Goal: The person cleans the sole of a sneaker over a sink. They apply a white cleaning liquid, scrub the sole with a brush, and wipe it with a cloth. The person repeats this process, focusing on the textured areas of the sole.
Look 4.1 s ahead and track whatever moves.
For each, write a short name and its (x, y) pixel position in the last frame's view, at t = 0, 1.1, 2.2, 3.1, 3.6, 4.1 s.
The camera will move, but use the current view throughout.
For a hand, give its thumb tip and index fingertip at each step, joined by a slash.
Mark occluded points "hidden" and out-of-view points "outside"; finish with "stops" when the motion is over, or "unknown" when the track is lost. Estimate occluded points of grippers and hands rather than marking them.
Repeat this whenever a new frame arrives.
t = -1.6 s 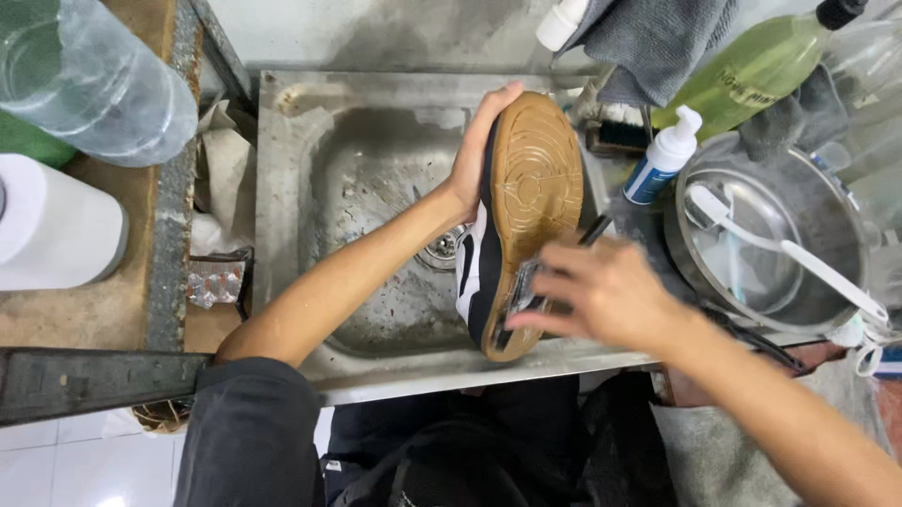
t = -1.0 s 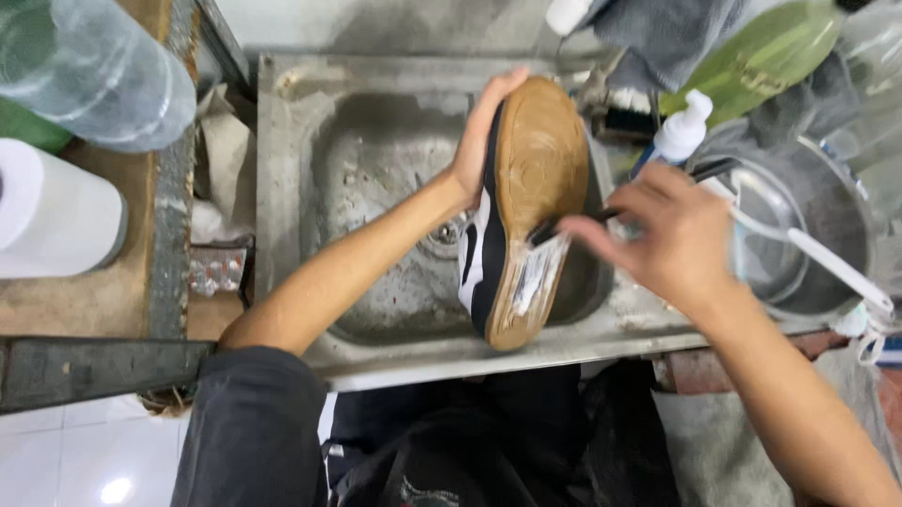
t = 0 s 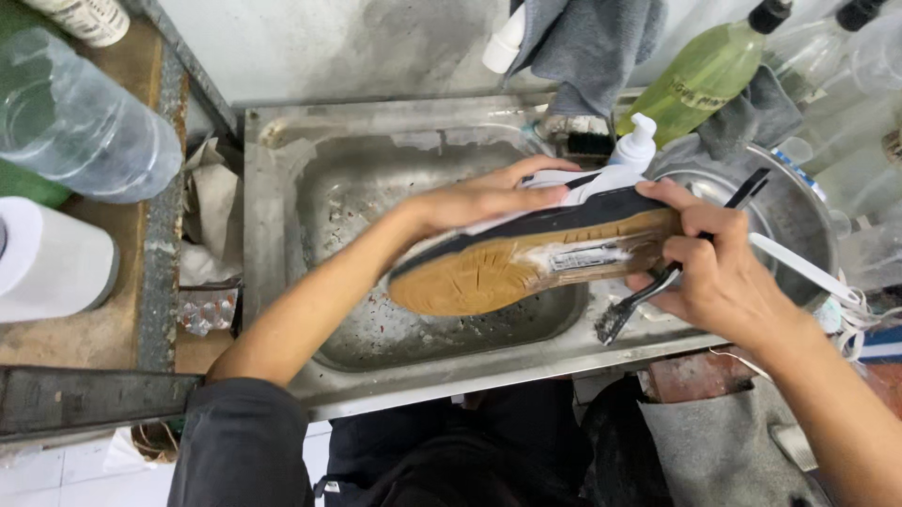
black and white sneaker with gum sole: (536, 246) (515, 230) (509, 238) (494, 244) (494, 249) (490, 256)
slim black brush: (679, 259) (613, 305) (599, 326) (594, 304) (719, 272) (777, 231)
white foam pump bottle with blue label: (633, 149) (633, 149) (578, 188) (620, 168) stops
left hand: (552, 198)/(580, 177) (528, 132)/(522, 162) (505, 135)/(508, 170) (497, 155)/(489, 164) (500, 159)/(528, 175) (508, 172)/(531, 192)
right hand: (636, 270)/(677, 256) (636, 330)/(635, 304) (554, 209)/(573, 138) (599, 332)/(598, 312) (735, 285)/(731, 289) (802, 250)/(791, 247)

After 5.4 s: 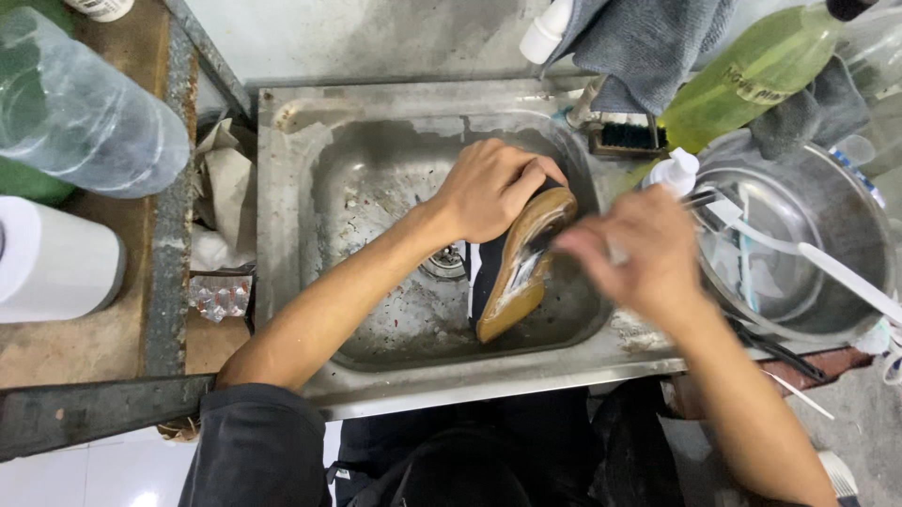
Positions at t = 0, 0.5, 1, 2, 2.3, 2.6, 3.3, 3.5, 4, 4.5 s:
slim black brush: (620, 223) (629, 205) (637, 209) (661, 203) (646, 213) (602, 237) (660, 203) (631, 241) (612, 231) (610, 239)
left hand: (545, 178)/(567, 198) (545, 161)/(564, 195) (544, 161)/(566, 198) (540, 165)/(568, 195) (550, 172)/(570, 200) (548, 169)/(562, 198) (542, 173)/(568, 198) (532, 169)/(567, 199) stops
right hand: (559, 246)/(580, 246) (553, 239)/(584, 242) (551, 245)/(579, 246) (583, 225)/(604, 225) (576, 231)/(599, 234) (544, 250)/(572, 250) (600, 211)/(620, 213) (576, 249)/(598, 250) (552, 249)/(578, 247) (545, 259)/(568, 255)

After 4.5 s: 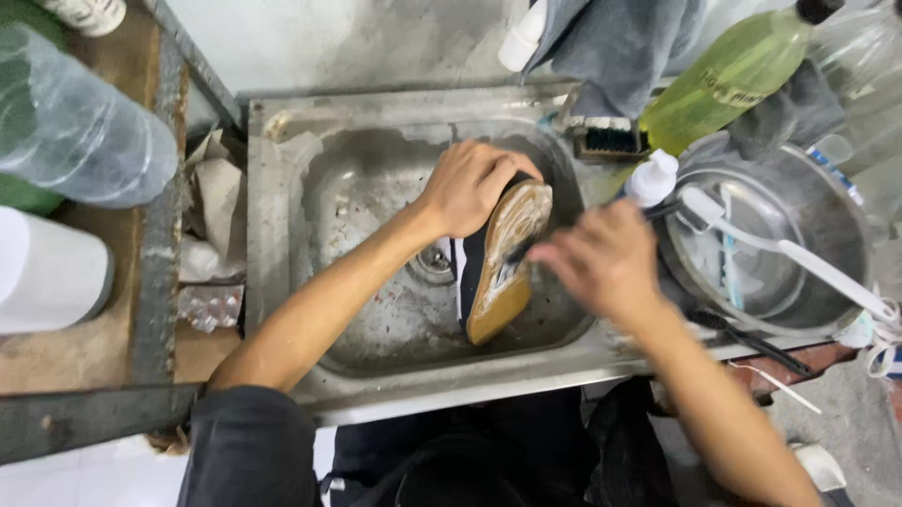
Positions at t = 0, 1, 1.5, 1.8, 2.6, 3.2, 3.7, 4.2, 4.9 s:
slim black brush: (592, 232) (566, 236) (585, 232) (542, 271) (560, 247) (591, 243) (573, 252) (604, 237) (579, 257)
right hand: (533, 256)/(555, 251) (506, 275)/(533, 268) (519, 271)/(542, 263) (506, 297)/(524, 291) (527, 260)/(546, 262) (541, 251)/(560, 258) (532, 268)/(549, 269) (544, 263)/(565, 265) (529, 273)/(548, 275)

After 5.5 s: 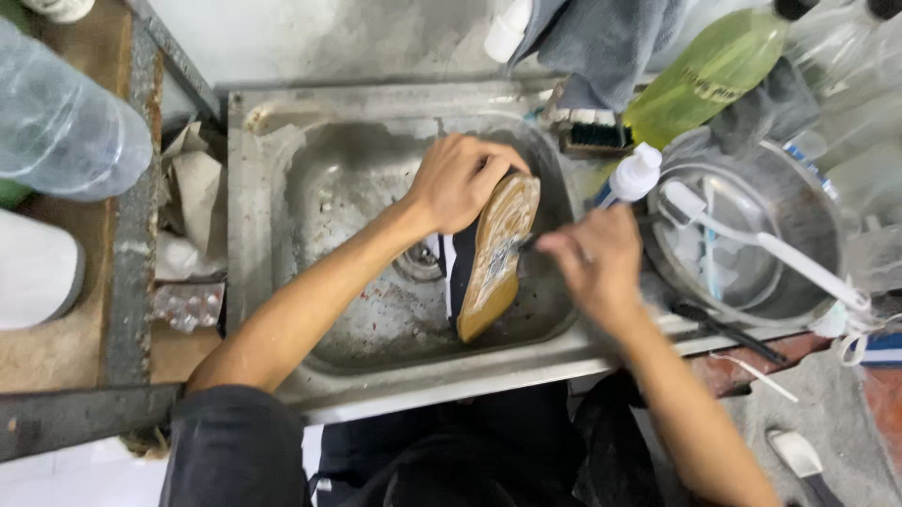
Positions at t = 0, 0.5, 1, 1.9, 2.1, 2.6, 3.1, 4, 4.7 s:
black and white sneaker with gum sole: (489, 253) (497, 257) (502, 270) (511, 280) (510, 282) (498, 261) (478, 291) (493, 254) (483, 258)
slim black brush: (585, 234) (586, 235) (611, 230) (646, 288) (650, 338) stops
gray microfiber cloth: (599, 46) (599, 46) (599, 46) (599, 46) (599, 46) (830, 154) (495, 231) (483, 253) (532, 233)
left hand: (505, 168)/(532, 184) (520, 174)/(546, 188) (532, 193)/(555, 205) (544, 202)/(567, 221) (547, 201)/(564, 222) (526, 164)/(538, 200) (522, 142)/(526, 187) (487, 140)/(541, 122) (493, 148)/(546, 136)
right hand: (536, 247)/(560, 247) (546, 243)/(566, 246) (568, 232)/(586, 237) (621, 279)/(638, 266) (672, 50)/(712, 12) outside (519, 187)/(532, 166) (482, 240)/(514, 235) (543, 222)/(552, 214)

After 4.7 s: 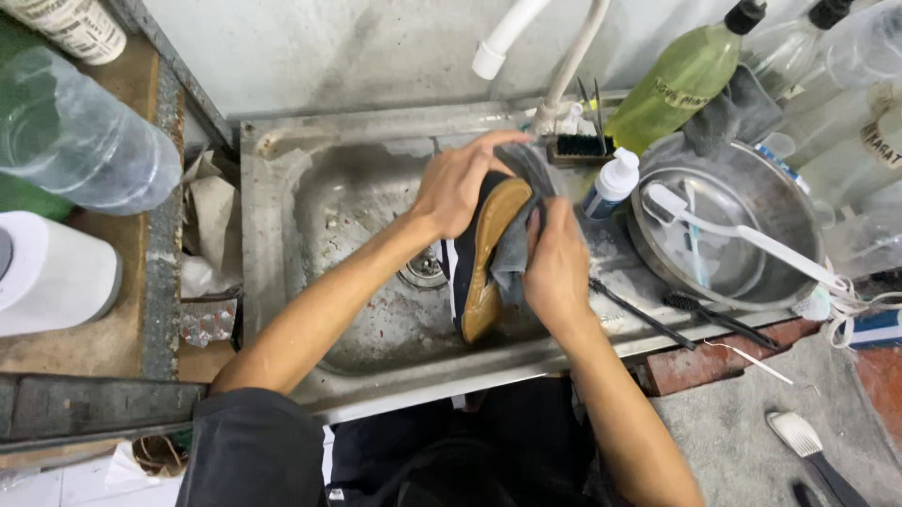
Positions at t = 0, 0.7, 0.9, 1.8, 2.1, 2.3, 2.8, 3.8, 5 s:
black and white sneaker with gum sole: (482, 253) (491, 238) (498, 214) (486, 240) (490, 249) (487, 243) (491, 238) (486, 242) (488, 268)
gray microfiber cloth: (524, 225) (580, 235) (482, 287) (508, 265) (530, 244) (500, 286) (479, 330) (596, 379) (527, 319)
left hand: (486, 153)/(532, 141) (496, 68)/(548, 78) (499, 83)/(543, 98) (480, 107)/(506, 147) (491, 113)/(512, 150) (486, 111)/(504, 151) (486, 110)/(505, 148) (472, 109)/(490, 146) (492, 98)/(511, 164)
right hand: (535, 220)/(543, 213) (602, 223)/(624, 170) (469, 286)/(499, 270) (527, 238)/(535, 234) (551, 203)/(570, 214) (524, 246)/(555, 224) (500, 292)/(513, 296) (653, 328)/(656, 340) (519, 286)/(545, 255)

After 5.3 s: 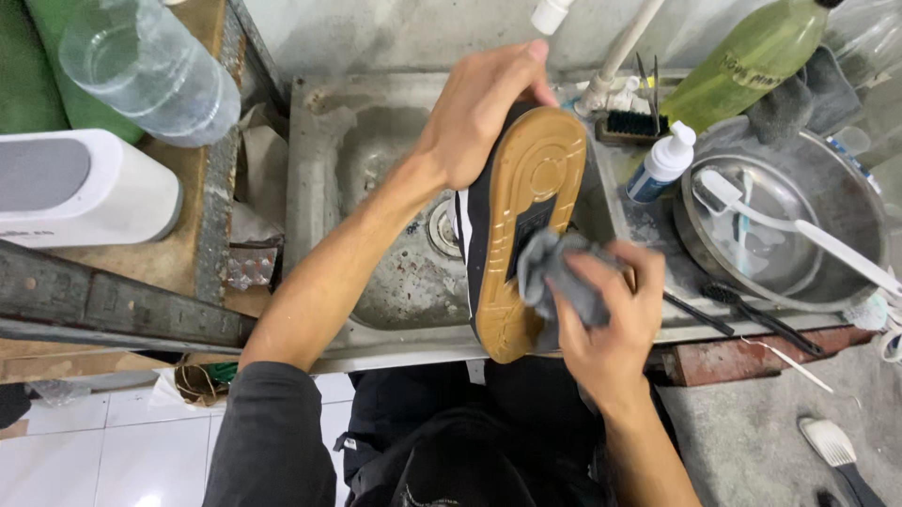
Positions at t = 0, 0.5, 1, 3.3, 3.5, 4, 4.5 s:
black and white sneaker with gum sole: (519, 228) (530, 235) (520, 242) (508, 241) (476, 237) (482, 234) (470, 233)
black brush with thicker handle: (762, 318) (762, 318) (762, 318) (829, 245) (796, 251) (791, 69) (604, 146)
gray microfiber cloth: (561, 277) (542, 344) (547, 373) (669, 349) stops
left hand: (534, 63)/(547, 125) (548, 76)/(538, 133) (529, 81)/(528, 134) (529, 82)/(570, 165) (480, 69)/(524, 160) (495, 63)/(533, 148) (504, 55)/(541, 148)
right hand: (552, 307)/(553, 286) (524, 336)/(533, 320) (536, 356)/(542, 337) (836, 261)/(833, 253) (801, 262)/(793, 252) (784, 97)/(797, 66) (510, 179)/(572, 185)

